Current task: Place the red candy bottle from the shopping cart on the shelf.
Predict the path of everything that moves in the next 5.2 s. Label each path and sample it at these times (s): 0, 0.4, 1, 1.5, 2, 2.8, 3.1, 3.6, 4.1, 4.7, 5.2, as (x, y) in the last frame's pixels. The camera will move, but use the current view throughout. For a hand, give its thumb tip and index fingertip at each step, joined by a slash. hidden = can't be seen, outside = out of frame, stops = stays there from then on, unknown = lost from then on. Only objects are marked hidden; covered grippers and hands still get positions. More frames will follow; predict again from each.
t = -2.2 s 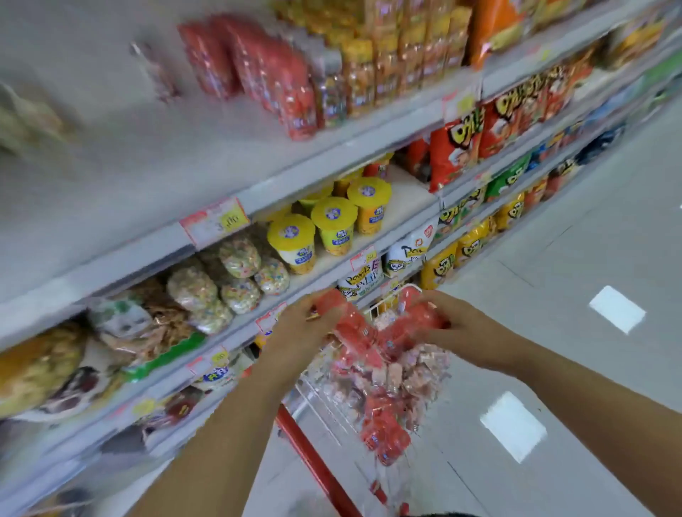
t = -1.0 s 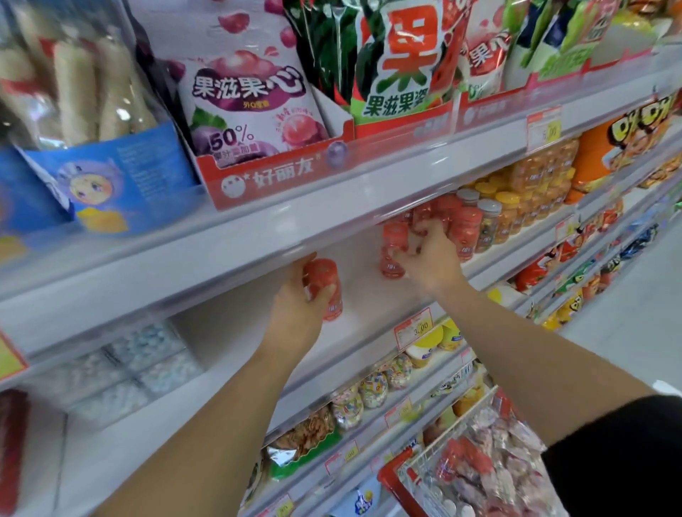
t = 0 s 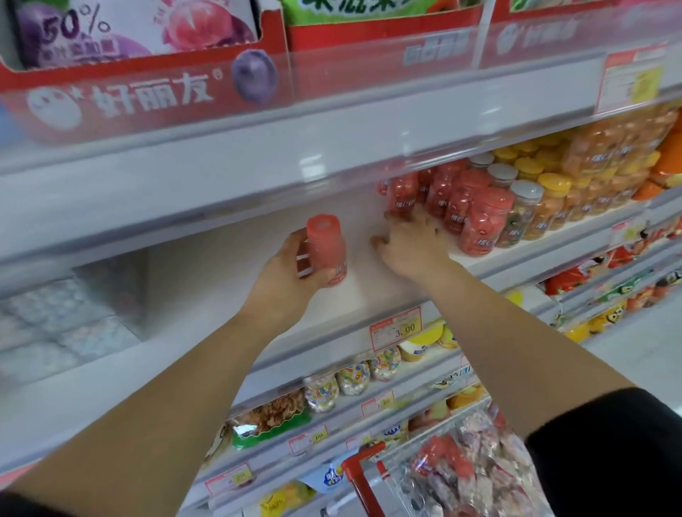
red candy bottle: (327, 249) (329, 250) (397, 214) (411, 202) (415, 199) hidden hidden hidden hidden (463, 213) hidden
red candy bottle: hidden hidden hidden hidden hidden hidden hidden outside (504, 497) (455, 362) (403, 252)
red candy bottle: hidden hidden hidden hidden hidden hidden hidden hidden outside (494, 331) (456, 230)
left hand: (334, 274)/(319, 236) (333, 275)/(320, 236) (405, 239)/(387, 207) (425, 221)/(398, 193) (427, 219)/(399, 193) outside outside outside outside/(501, 492) (472, 349)/(472, 297) (410, 238)/(427, 210)
right hand: (377, 240)/(390, 216) (379, 228)/(393, 204) (436, 291)/(424, 283) (432, 288)/(421, 281) (434, 287)/(421, 279) outside outside outside outside/(521, 501) (474, 372)/(483, 325) (429, 255)/(450, 243)

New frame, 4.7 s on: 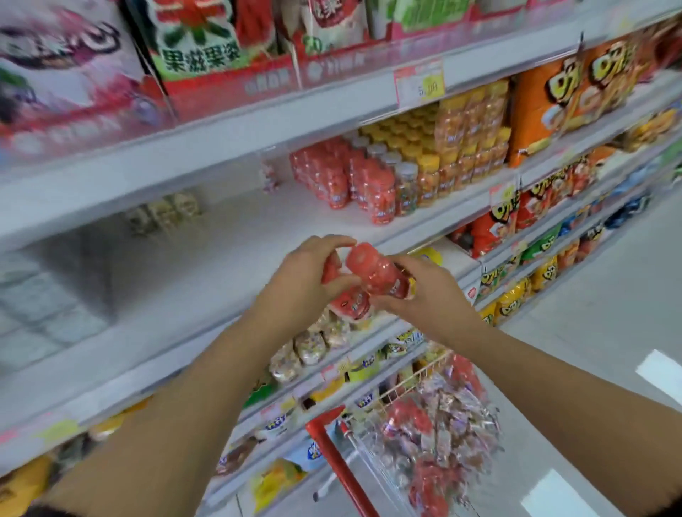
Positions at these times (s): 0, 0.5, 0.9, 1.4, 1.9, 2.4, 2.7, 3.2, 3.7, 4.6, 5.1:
red candy bottle: (344, 292) (317, 227) (313, 212) (338, 196) (343, 193) stops
red candy bottle: (378, 271) (357, 206) (356, 215) (356, 213) (360, 209) (360, 208) (361, 206) stops
red candy bottle: (470, 374) (470, 374) (470, 374) (470, 374) (470, 374) (470, 374) (470, 374) (470, 374) (470, 374) (478, 389) (477, 393)
left hand: (359, 283)/(357, 247) (323, 217)/(333, 193) (328, 231)/(313, 198) (341, 212)/(340, 208) (346, 208)/(342, 201) (348, 219)/(337, 205) (353, 220)/(347, 206) (395, 329)/(401, 320) (412, 422)/(415, 414) (435, 431)/(404, 411) (430, 414)/(402, 426)
right hand: (368, 303)/(377, 270) (341, 229)/(358, 217) (350, 234)/(370, 218) (353, 227)/(369, 219) (356, 224)/(376, 218) (353, 225)/(377, 219) (370, 236)/(386, 219) (485, 371)/(481, 376) (488, 401)/(483, 383) (482, 405)/(472, 386) (483, 410)/(469, 390)

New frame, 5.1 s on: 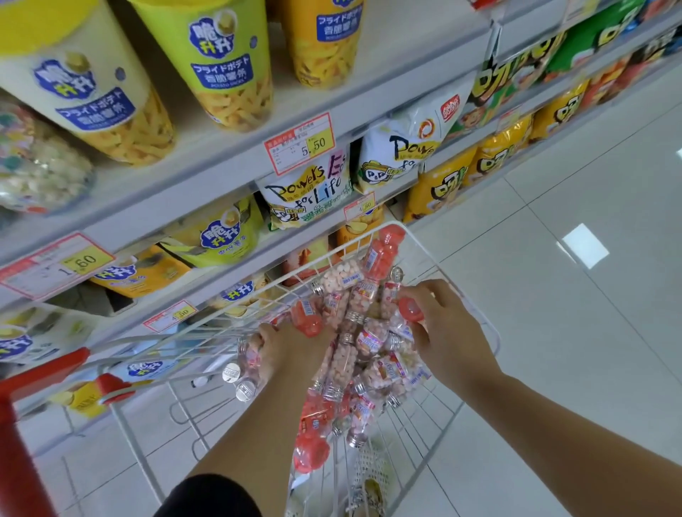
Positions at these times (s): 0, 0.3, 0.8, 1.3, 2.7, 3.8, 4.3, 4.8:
red candy bottle: (307, 314) (309, 333) hidden hidden hidden hidden hidden hidden
left hand: (331, 325)/(288, 336) (325, 340)/(300, 380) unknown

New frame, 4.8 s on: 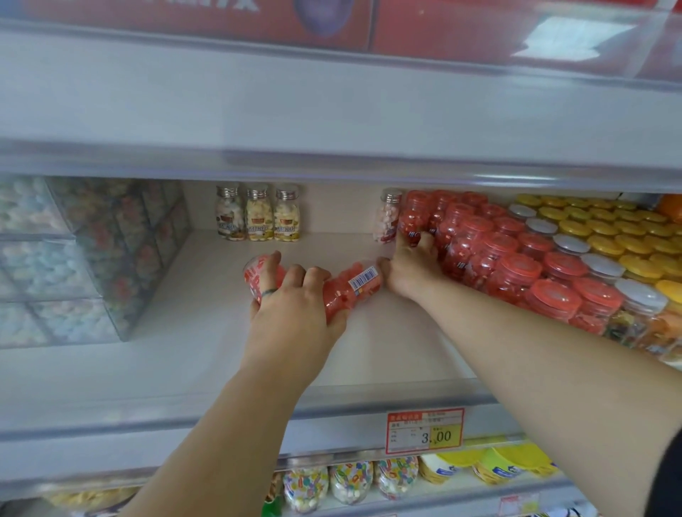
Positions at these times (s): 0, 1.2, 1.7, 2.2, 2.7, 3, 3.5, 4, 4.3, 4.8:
red candy bottle: (353, 286) (353, 285) (354, 285) (354, 284) (355, 284) (354, 285) (353, 286) (354, 297) (375, 283) (404, 272)
left hand: (347, 303)/(323, 270) (346, 303)/(322, 272) (346, 303)/(324, 271) (346, 303)/(324, 271) (345, 304)/(323, 271) (346, 303)/(323, 271) (346, 302)/(323, 269) (360, 313)/(333, 281) (360, 337)/(335, 279) (359, 338)/(341, 294)
right hand: (380, 258)/(404, 231) (391, 264)/(378, 245) (380, 261)/(359, 233) (364, 262)/(350, 240) (367, 270)/(358, 238) (374, 268)/(367, 243) (382, 268)/(394, 251) (375, 312)/(346, 264) (370, 313)/(366, 276) (370, 298)/(395, 275)

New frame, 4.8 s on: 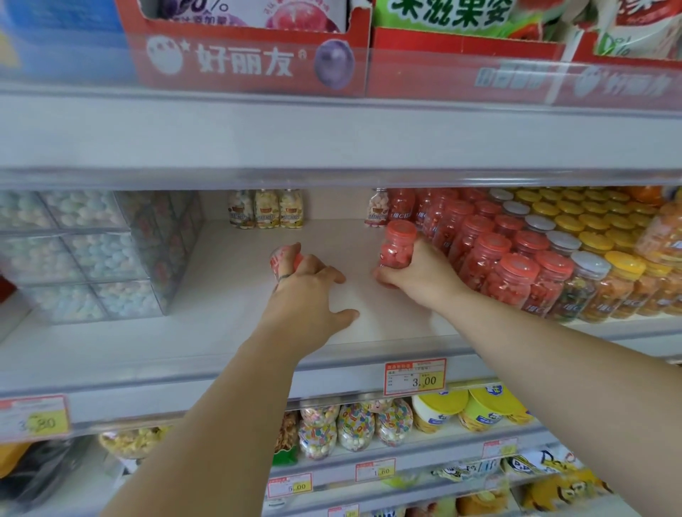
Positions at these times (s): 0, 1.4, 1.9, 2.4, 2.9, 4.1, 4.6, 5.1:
red candy bottle: (396, 252) (410, 213) hidden hidden hidden hidden hidden hidden
red candy bottle: (283, 261) (286, 262) (361, 287) (384, 270) (415, 242) (424, 231) stops
left hand: (359, 308)/(343, 273) (360, 307)/(345, 273) (386, 270)/(370, 239) (330, 307)/(336, 289) (331, 304)/(338, 295) (329, 303)/(339, 298) outside outside
right hand: (368, 275)/(389, 254) (380, 253)/(397, 226) (362, 321)/(364, 268) (387, 301)/(384, 269) (402, 265)/(429, 241) (392, 293)/(402, 267) outside outside

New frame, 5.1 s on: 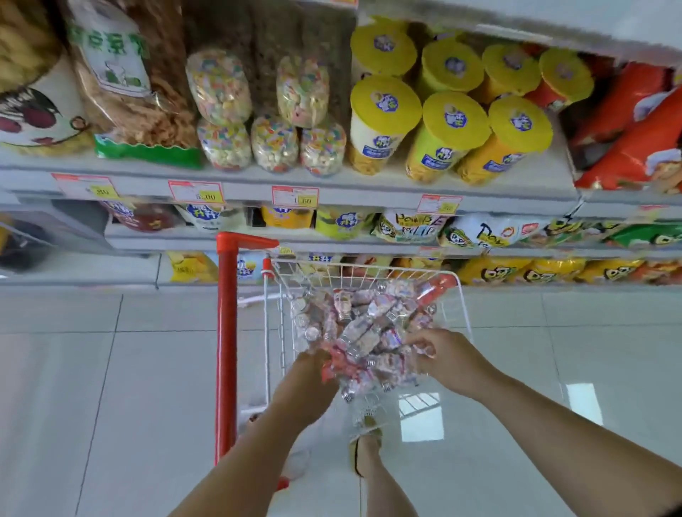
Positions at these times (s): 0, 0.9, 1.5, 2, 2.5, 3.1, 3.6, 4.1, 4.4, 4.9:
red candy bottle: (435, 289) (442, 292) (424, 315) (555, 274) outside outside outside outside outside outside
red candy bottle: (338, 362) (323, 353) (343, 371) (377, 336) hidden hidden hidden hidden hidden hidden
red candy bottle: (315, 384) (344, 365) hidden hidden hidden hidden hidden hidden hidden hidden
left hand: (334, 378)/(334, 361) (337, 352)/(317, 361) (358, 366)/(332, 367) (412, 335)/(321, 311) unknown
right hand: (411, 361)/(408, 347) (429, 289)/(431, 303) (422, 312)/(409, 311) (572, 256)/(483, 256) unknown

